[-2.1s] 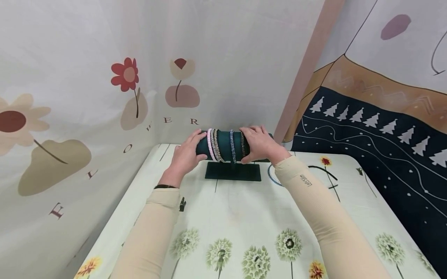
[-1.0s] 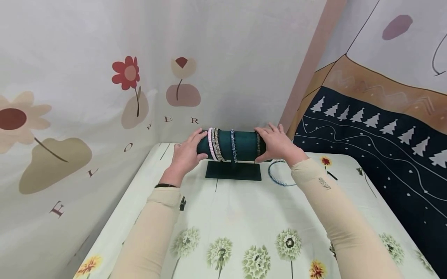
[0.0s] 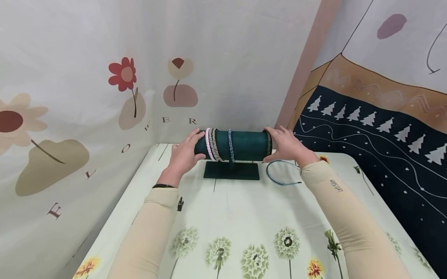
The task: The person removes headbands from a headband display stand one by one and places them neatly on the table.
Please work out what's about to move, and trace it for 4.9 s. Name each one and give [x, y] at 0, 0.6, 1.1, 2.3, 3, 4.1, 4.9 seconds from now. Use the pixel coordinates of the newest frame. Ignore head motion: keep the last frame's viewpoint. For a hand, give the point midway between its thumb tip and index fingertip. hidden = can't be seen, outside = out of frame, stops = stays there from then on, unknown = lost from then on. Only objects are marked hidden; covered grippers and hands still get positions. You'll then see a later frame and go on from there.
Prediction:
dark toothed headband: [269, 144] [274, 144] [275, 146] [292, 154] [329, 162] [343, 173] [340, 175]
right hand: [258, 144] [262, 144] [265, 146] [285, 152] [321, 161] [341, 173] [342, 177]

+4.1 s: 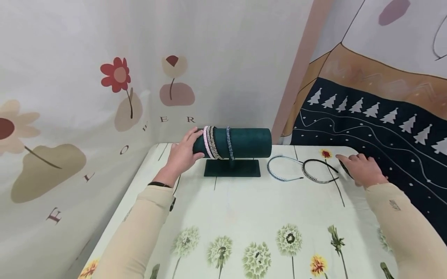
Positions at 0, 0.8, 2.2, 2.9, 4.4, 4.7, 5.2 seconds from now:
right hand: [343, 168] [345, 171] [345, 171] [337, 146] [276, 120] [258, 121] [225, 138]

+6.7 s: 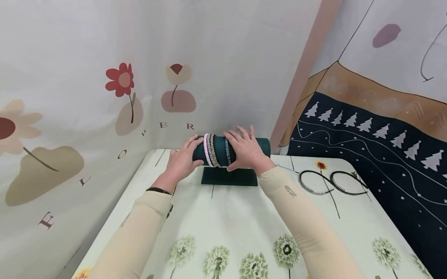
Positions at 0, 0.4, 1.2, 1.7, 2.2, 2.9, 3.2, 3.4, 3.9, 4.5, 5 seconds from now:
blue beaded headband: [228, 151] [230, 151] [235, 150] [239, 150] [245, 151] [253, 150] [255, 150] [256, 150] [258, 151] [263, 150] [267, 151]
right hand: [219, 151] [221, 150] [227, 150] [230, 150] [237, 150] [244, 151] unknown

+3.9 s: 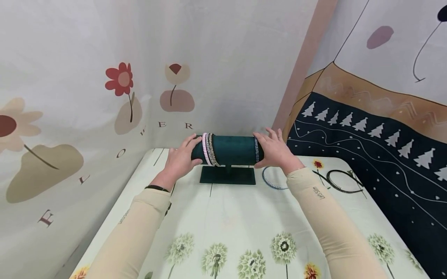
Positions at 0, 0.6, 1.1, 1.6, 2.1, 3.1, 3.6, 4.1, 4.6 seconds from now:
blue beaded headband: [256, 150] [262, 150] [267, 151] [275, 153] [291, 166] [306, 191] [289, 201] stops
right hand: [248, 150] [252, 150] [256, 150] [264, 153] [281, 166] [293, 191] [280, 203] [277, 202] [277, 198]

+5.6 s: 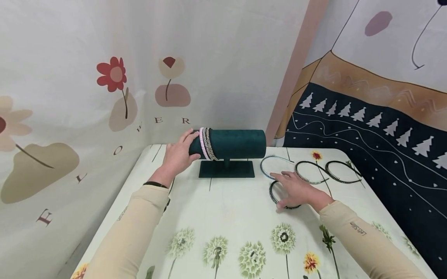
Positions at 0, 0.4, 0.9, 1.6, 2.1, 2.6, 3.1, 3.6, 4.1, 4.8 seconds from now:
blue beaded headband: [286, 194] [275, 199] stops
gold beaded headband: [208, 144] [208, 144] [208, 144] [208, 144] [208, 144] [208, 145] [209, 144] [213, 145] [217, 145] [225, 144]
right hand: [268, 190] [267, 174] [267, 144] [232, 134] [208, 140] [199, 145] [200, 143] unknown

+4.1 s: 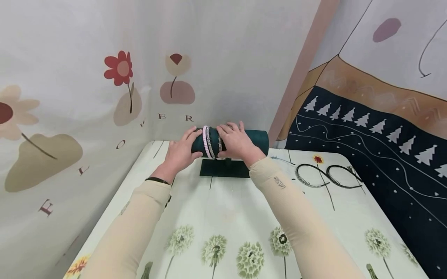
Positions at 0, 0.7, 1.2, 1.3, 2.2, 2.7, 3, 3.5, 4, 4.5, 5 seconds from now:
gold beaded headband: [220, 144] [228, 143] [231, 142] [231, 142] [231, 145] [231, 145] [231, 145] [233, 143] [230, 142] [234, 141] [238, 141]
right hand: [211, 141] [219, 142] [222, 141] [222, 140] [222, 143] [222, 142] [223, 143] [224, 141] [221, 141] [224, 140] [228, 141]

